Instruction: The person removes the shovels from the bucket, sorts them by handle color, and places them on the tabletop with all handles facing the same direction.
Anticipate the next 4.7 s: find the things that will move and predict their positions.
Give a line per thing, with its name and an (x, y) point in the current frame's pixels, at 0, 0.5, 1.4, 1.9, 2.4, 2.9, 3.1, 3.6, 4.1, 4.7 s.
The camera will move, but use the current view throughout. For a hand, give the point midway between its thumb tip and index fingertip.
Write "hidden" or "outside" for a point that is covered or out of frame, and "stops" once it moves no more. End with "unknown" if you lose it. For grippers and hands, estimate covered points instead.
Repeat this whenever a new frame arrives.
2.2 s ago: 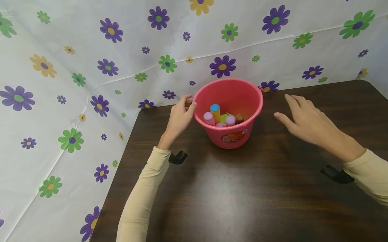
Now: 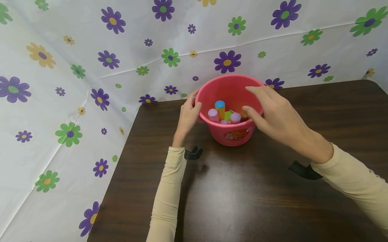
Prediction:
right hand: (246, 101) (234, 102) (221, 105) (219, 106) (216, 113) (217, 116) (217, 115) (219, 115) (221, 112) (224, 109)

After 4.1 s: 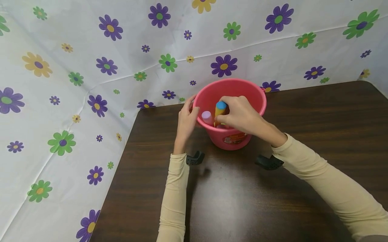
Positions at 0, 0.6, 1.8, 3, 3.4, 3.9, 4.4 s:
green toy shovel with yellow handle and blue cap: (219, 114) (221, 112) (223, 107) (227, 103) (231, 102) (236, 95) (246, 88)
right hand: (219, 115) (221, 112) (224, 102) (233, 95) (238, 93) (243, 88) (253, 82)

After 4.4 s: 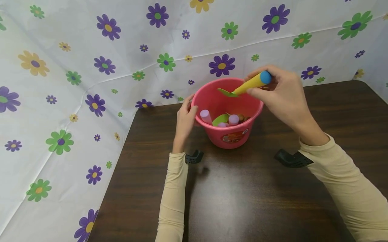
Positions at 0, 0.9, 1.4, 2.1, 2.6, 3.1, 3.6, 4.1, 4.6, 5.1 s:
green toy shovel with yellow handle and blue cap: (243, 87) (266, 75) (272, 76) (281, 78) (282, 82) (280, 87) (276, 93) (274, 97) (273, 99) (272, 102)
right hand: (250, 82) (271, 70) (279, 70) (287, 76) (289, 81) (286, 87) (280, 94) (278, 97) (276, 100) (276, 103)

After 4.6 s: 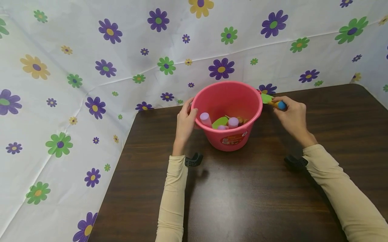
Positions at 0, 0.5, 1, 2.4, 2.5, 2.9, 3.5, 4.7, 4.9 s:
green toy shovel with yellow handle and blue cap: (272, 102) (271, 104) (273, 106) (269, 112) (269, 112) (265, 115) stops
right hand: (275, 103) (275, 105) (275, 108) (275, 114) (274, 115) (274, 116) (278, 110) (266, 82) (263, 79)

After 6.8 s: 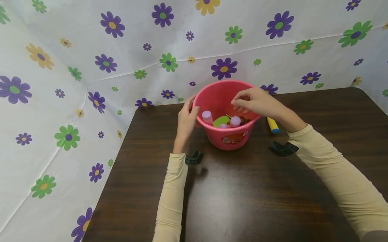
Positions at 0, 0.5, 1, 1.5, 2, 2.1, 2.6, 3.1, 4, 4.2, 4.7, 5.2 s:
right hand: (233, 105) (231, 110) (230, 114) (229, 118) (231, 119) (231, 119) (231, 121) (233, 124) (233, 122) (233, 121) (231, 120) (227, 119)

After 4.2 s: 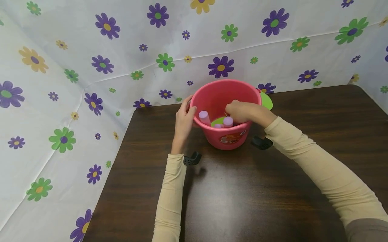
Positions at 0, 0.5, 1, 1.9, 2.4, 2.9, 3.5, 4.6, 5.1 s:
small shovel with wooden handle: hidden hidden hidden (236, 118) (236, 119) (236, 119) (235, 117) (230, 114) (229, 111)
right hand: (230, 121) (228, 119) (224, 118) (224, 116) (224, 115) (223, 118) (223, 117) (220, 114) (221, 112)

